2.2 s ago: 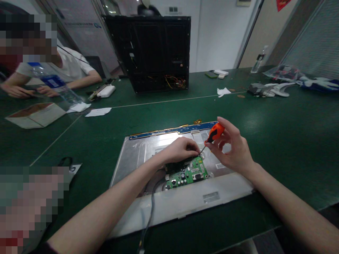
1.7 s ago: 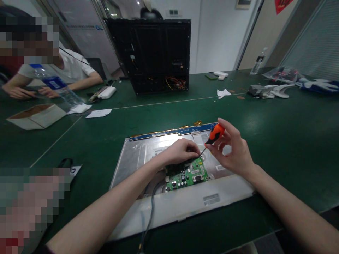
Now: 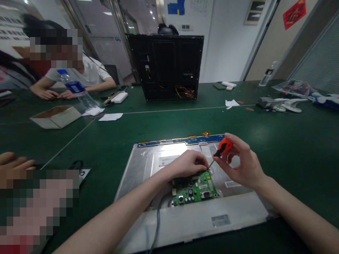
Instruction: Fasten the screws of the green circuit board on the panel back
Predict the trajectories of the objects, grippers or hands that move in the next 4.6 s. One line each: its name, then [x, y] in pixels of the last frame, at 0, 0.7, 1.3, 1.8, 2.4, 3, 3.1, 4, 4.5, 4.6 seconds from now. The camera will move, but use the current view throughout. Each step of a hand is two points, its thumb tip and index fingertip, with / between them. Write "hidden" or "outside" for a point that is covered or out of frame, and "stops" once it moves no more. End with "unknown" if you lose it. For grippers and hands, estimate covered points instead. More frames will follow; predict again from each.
orange and black screwdriver: [221, 150] [225, 152] [223, 152] [224, 152] [224, 152] [225, 153] [224, 154] stops
left hand: [205, 170]/[208, 171] [205, 170]/[208, 171] [205, 170]/[208, 171] [181, 143]/[179, 135] [181, 142]/[175, 141] [180, 142]/[175, 143] [180, 142]/[175, 143] [208, 167]/[209, 169] [208, 173]/[209, 174] [208, 173]/[209, 174]
right hand: [218, 157]/[225, 133] [220, 158]/[233, 135] [219, 159]/[232, 136] [219, 158]/[233, 136] [219, 160]/[234, 137] [219, 160]/[234, 138] [220, 160]/[234, 138] [220, 162]/[235, 139] [221, 162]/[236, 142] [220, 163]/[234, 142]

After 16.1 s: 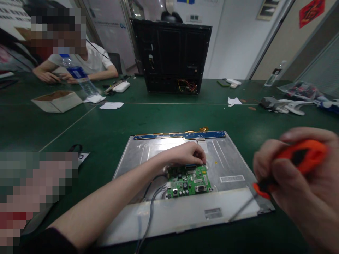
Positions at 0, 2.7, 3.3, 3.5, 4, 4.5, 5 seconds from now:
orange and black screwdriver: hidden [278, 205] [225, 140] [225, 142] [221, 141] stops

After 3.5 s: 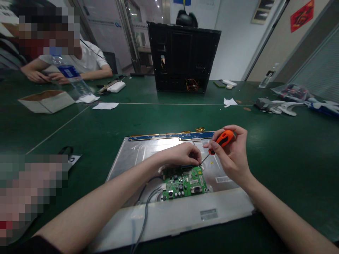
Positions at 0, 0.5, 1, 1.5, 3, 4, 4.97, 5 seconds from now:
orange and black screwdriver: [220, 143] [216, 142] [213, 145] [215, 143] [216, 146] [214, 146] [218, 148] [217, 148]
right hand: [212, 143]/[223, 131] [212, 146]/[220, 125] [209, 151]/[219, 127] [207, 150]/[219, 127] [209, 153]/[223, 128] [210, 151]/[220, 132] stops

